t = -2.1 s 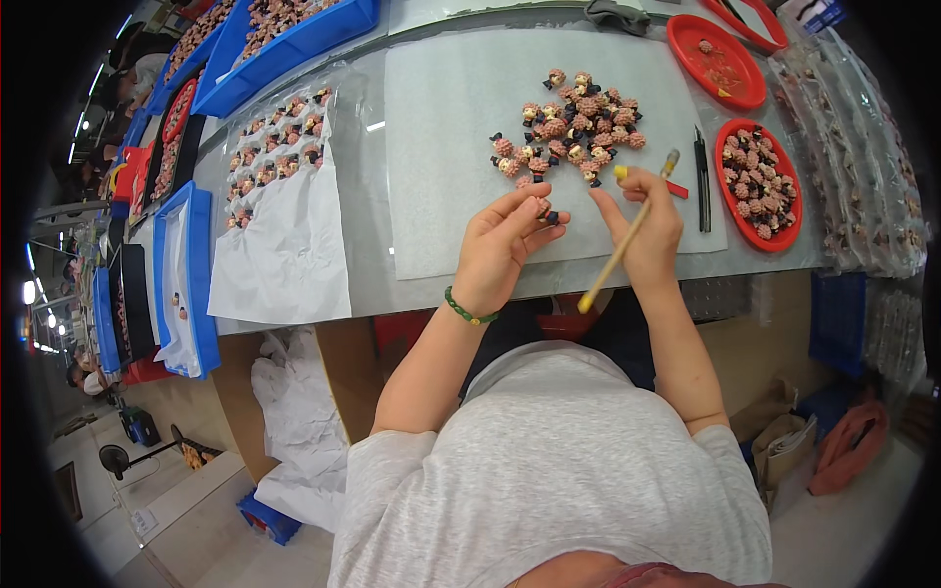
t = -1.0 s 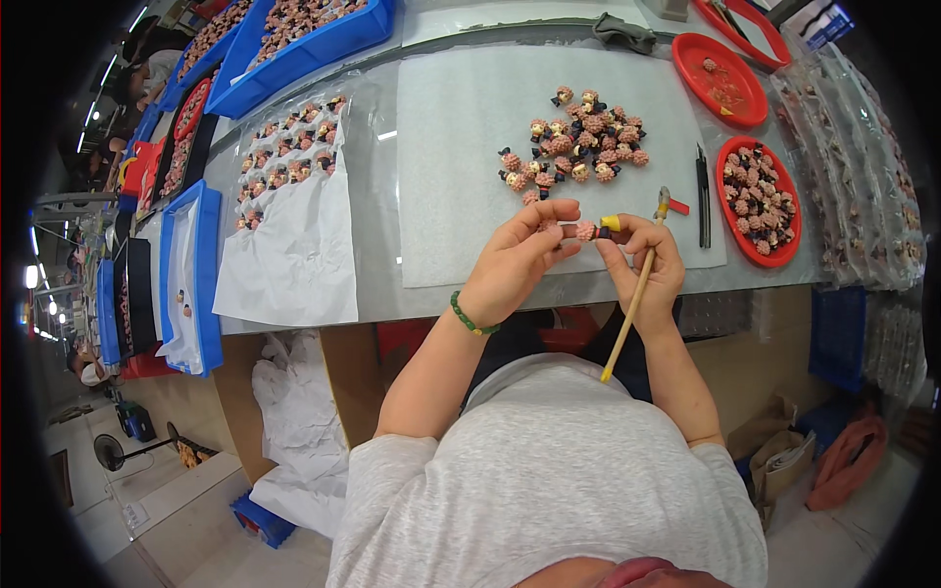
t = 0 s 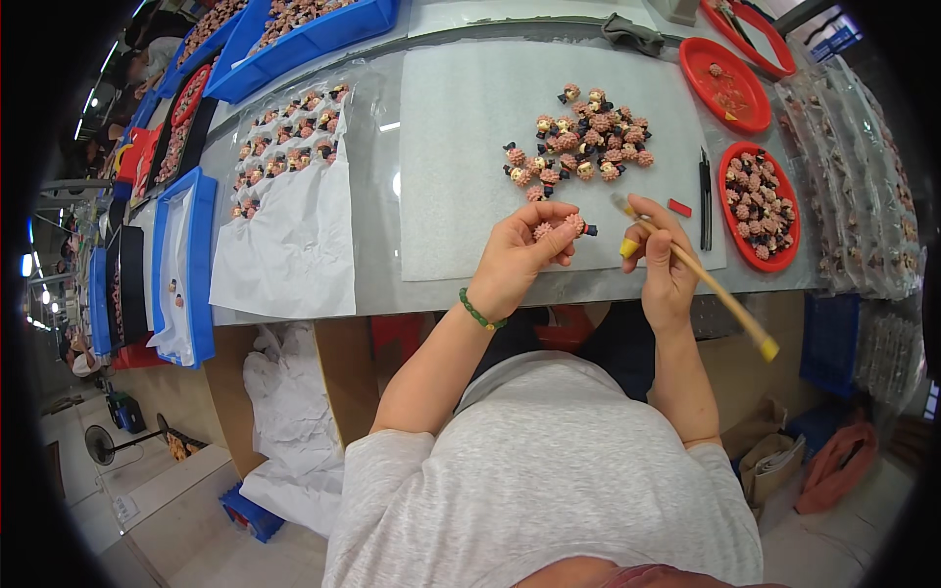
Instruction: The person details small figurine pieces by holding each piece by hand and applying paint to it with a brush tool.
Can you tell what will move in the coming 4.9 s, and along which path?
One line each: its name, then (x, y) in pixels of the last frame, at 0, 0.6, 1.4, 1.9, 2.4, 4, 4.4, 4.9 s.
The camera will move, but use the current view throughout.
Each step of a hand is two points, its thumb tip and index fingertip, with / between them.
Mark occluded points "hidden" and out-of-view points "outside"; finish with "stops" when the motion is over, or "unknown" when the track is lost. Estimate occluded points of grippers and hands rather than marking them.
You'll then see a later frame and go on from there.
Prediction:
wooden brush with yellow end: (695, 272) (633, 283) (645, 269) (658, 270) (650, 277) (618, 292) (675, 260) (622, 280)
small pink and black figurine: (543, 231) hidden hidden hidden hidden (272, 200) stops
small pink and black figurine: (578, 225) (585, 222) (468, 181) (213, 224) hidden hidden hidden hidden
small pink and black figurine: (535, 193) (535, 193) (535, 193) (535, 193) (535, 193) (564, 235) (557, 232) (503, 192)
left hand: (569, 226)/(577, 213) (579, 222)/(584, 208) (470, 194)/(462, 150) (224, 212)/(210, 204) (296, 186)/(270, 184) (554, 235)/(560, 209) (547, 233)/(557, 214) (504, 180)/(511, 162)
right hand: (666, 225)/(635, 215) (604, 231)/(615, 228) (584, 219)/(586, 211) (619, 220)/(622, 220) (616, 228)/(619, 228) (573, 260)/(604, 249) (627, 231)/(605, 226) (614, 228)/(606, 224)

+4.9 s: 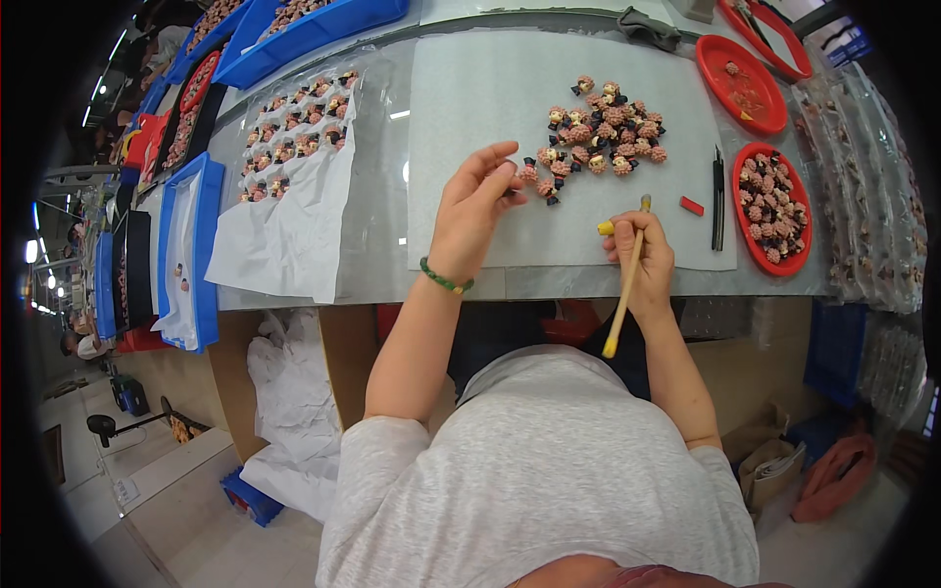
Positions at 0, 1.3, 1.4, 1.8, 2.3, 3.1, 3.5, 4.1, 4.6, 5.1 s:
wooden brush with yellow end: (629, 278) (632, 293) (639, 296) (632, 290) (649, 284) (640, 284) (639, 286) (637, 286) (639, 281) (615, 291)
small pink and black figurine: (512, 185) (557, 237) (555, 238) hidden hidden hidden hidden hidden hidden hidden
small pink and black figurine: (528, 172) (587, 236) (594, 237) (573, 234) (406, 204) (348, 155) (333, 143) (301, 177) stops
small pink and black figurine: (547, 190) (547, 190) (547, 190) (547, 190) (547, 190) (547, 190) (547, 190) (547, 190) (563, 213) (572, 230)
left hand: (514, 173)/(521, 154) (575, 240)/(586, 214) (565, 231)/(577, 204) (569, 240)/(581, 213) (437, 204)/(426, 168) (325, 159)/(297, 144) (332, 145)/(329, 137) (413, 125)/(392, 101) (556, 200)/(557, 198) (556, 226)/(565, 214)
right hand: (624, 226)/(615, 221) (599, 250)/(634, 252) (603, 250)/(637, 251) (585, 248)/(616, 242) (604, 238)/(622, 236) (603, 238)/(620, 242) (603, 238)/(620, 244) (602, 240)/(619, 242) (598, 233)/(615, 234) (575, 253)/(608, 251)

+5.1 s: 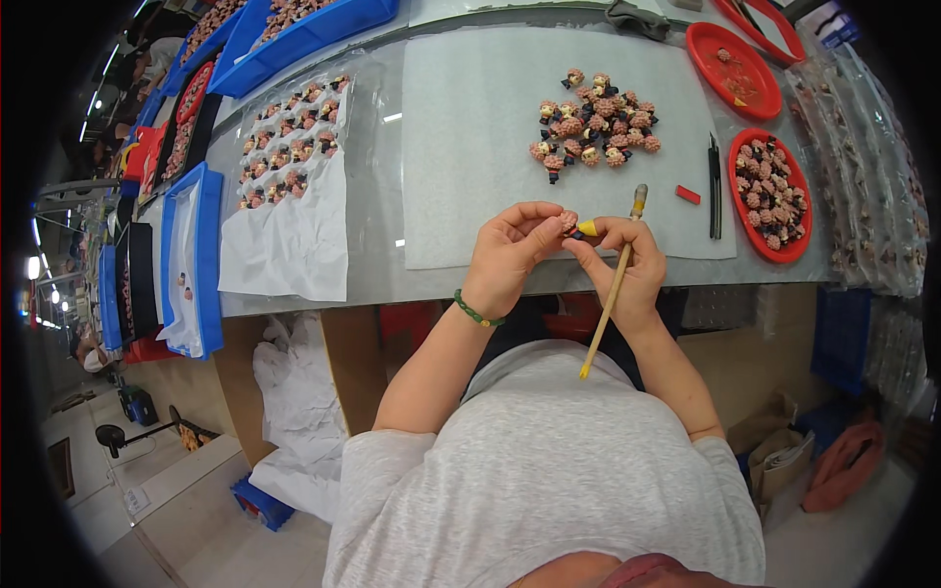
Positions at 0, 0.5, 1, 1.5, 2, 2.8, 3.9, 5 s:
wooden brush with yellow end: (615, 284) (635, 268) (621, 268) (626, 285) (636, 286) (675, 260) (632, 266) (620, 263)
small pink and black figurine: (569, 223) (559, 223) (548, 222) (536, 222) (539, 220) hidden hidden hidden
small pink and black figurine: (553, 165) (551, 162) (536, 177) (578, 224) (582, 230) (338, 176) (324, 177) (324, 177)
pile of pink and black figurines: (600, 122) (600, 122) (600, 122) (600, 122) (600, 122) (600, 122) (608, 125) (570, 140)
left hand: (552, 220)/(562, 208) (558, 161)/(538, 158) (541, 167)/(524, 169) (570, 218)/(570, 206) (552, 220)/(557, 198) (348, 178)/(329, 153) (625, 119)/(621, 72) (513, 188)/(476, 149)
right hand: (573, 247)/(606, 244) (606, 222)/(624, 218) (589, 222)/(607, 217) (586, 240)/(612, 235) (594, 245)/(624, 240) (641, 206)/(647, 205) (599, 225)/(615, 220) (589, 237)/(619, 217)

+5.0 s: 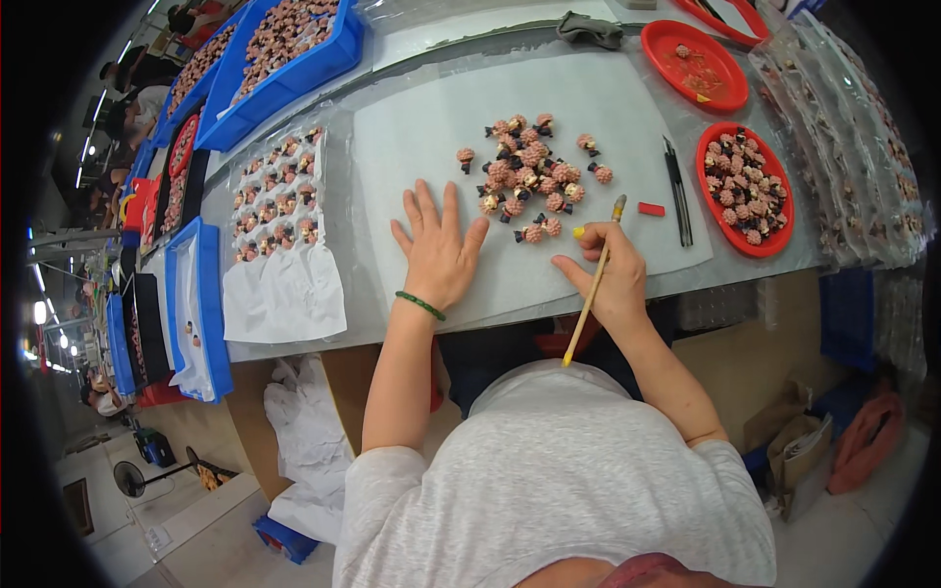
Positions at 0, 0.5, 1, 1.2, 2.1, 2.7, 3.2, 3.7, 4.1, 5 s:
wooden brush with yellow end: (594, 282) (633, 277) (614, 308) (611, 314) (605, 318) (686, 280) (677, 197) (596, 301) (570, 296) (566, 294)
black craft knife: (678, 193) (678, 193) (678, 193) (678, 193) (678, 193) (678, 193) (681, 180) (608, 266) (595, 261) (592, 259)
small pink and black figurine: (531, 232) (539, 241) (548, 251) (547, 260) (543, 262) (528, 266) (534, 252) stops
left hand: (483, 223)/(446, 188) (545, 243)/(541, 228) (532, 257)/(539, 232) (531, 262)/(538, 237) (528, 257)/(536, 244) (520, 254)/(533, 244) (515, 244)/(533, 229) (512, 243)/(533, 233) (514, 243)/(538, 235) (517, 246)/(541, 238)
right hand: (561, 261)/(587, 238) (598, 229)/(612, 225) (567, 260)/(585, 255) (560, 269)/(580, 264) (555, 282)/(579, 267) (672, 209)/(677, 201) (678, 170)/(681, 144) (572, 258)/(568, 240) (550, 269)/(548, 255) (549, 268)/(551, 256)

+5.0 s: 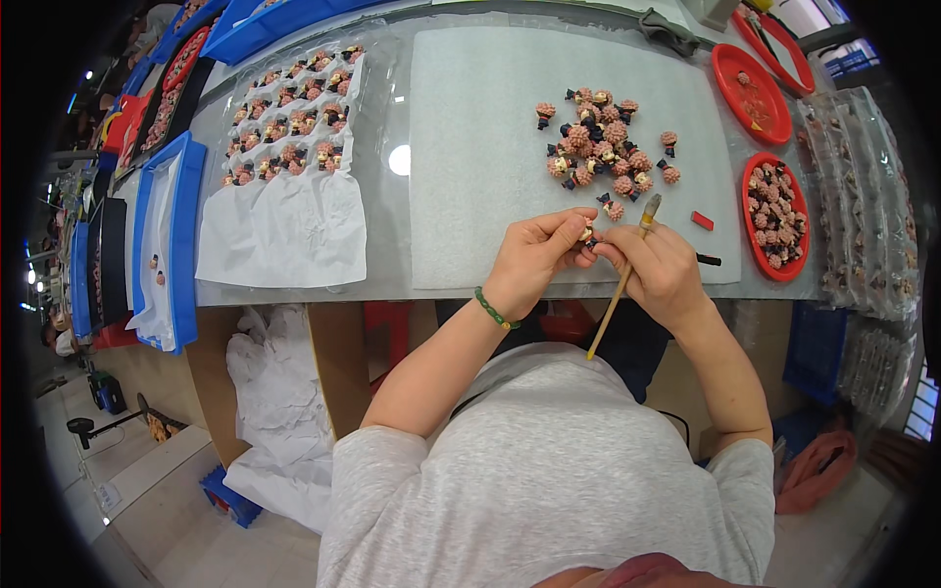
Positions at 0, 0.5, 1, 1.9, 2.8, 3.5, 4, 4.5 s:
wooden brush with yellow end: (622, 279) (622, 283) (622, 280) (701, 208) (635, 261) (631, 302) stops
black craft knife: (662, 250) (660, 251) (660, 253) (723, 208) stops
small pink and black figurine: (585, 234) (587, 236) (586, 238) (582, 233) (567, 226) (564, 231) (561, 236) (561, 223)
small pink and black figurine: (612, 207) (612, 207) (612, 207) (612, 207) (615, 207) (605, 231) (600, 239) (587, 257)
left hand: (577, 219)/(595, 216) (579, 222)/(597, 218) (579, 222)/(596, 218) (573, 217)/(592, 211) (555, 217)/(570, 200) (590, 222)/(598, 227) (588, 238)/(592, 222) (570, 232)/(572, 205)
right hand: (607, 249)/(615, 237) (608, 251)/(614, 241) (607, 251)/(615, 243) (718, 176)/(727, 166) (615, 228)/(636, 221) (617, 246)/(640, 250) (611, 256)/(638, 263) (605, 254)/(625, 243)

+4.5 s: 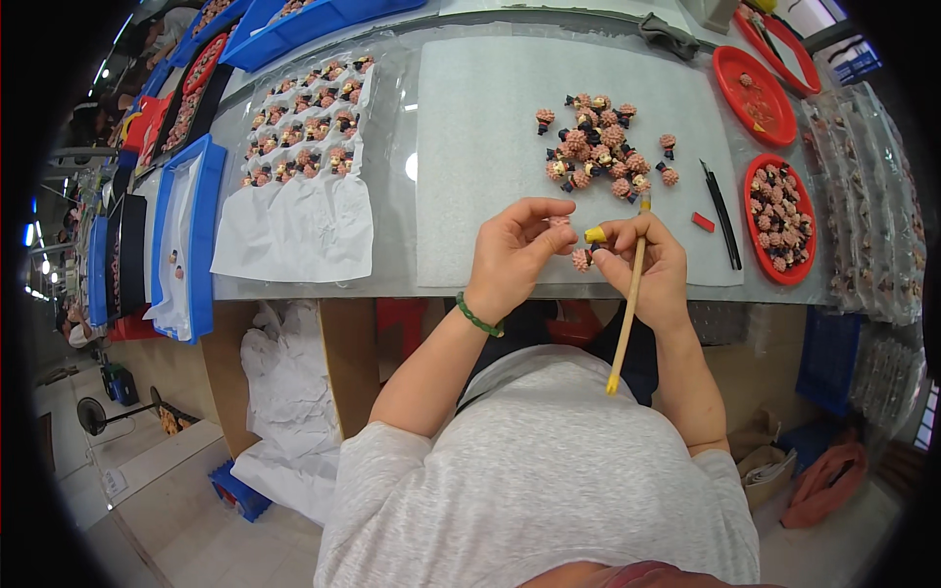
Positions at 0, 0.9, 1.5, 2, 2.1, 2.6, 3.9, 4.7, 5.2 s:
wooden brush with yellow end: (631, 295) (642, 282) (626, 287) (617, 291) (619, 292) (626, 285) (638, 246) (640, 289) (641, 288)
small pink and black figurine: (584, 257) (229, 208) (234, 210) (242, 213) stops
small pink and black figurine: (544, 119) (544, 119) (544, 119) (539, 112) (530, 117) (599, 220) hidden (570, 232) (571, 232)
small pink and black figurine: (666, 144) (666, 144) (666, 144) (666, 144) (666, 144) (666, 144) (611, 210) (607, 235) (607, 237)
left hand: (568, 233)/(571, 208) (241, 202)/(225, 197) (260, 188)/(224, 196) (552, 112)/(535, 99) (550, 116)/(534, 103) (584, 223)/(593, 201) (590, 203)/(598, 211) (593, 241)/(603, 212) (592, 241)/(604, 220)
right hand: (603, 255)/(622, 244) (619, 239)/(633, 239) (607, 250)/(620, 244) (600, 254)/(614, 250) (602, 254)/(616, 249) (609, 240)/(631, 239) (616, 222)/(646, 223) (615, 255)/(651, 256) (614, 259)/(651, 262)

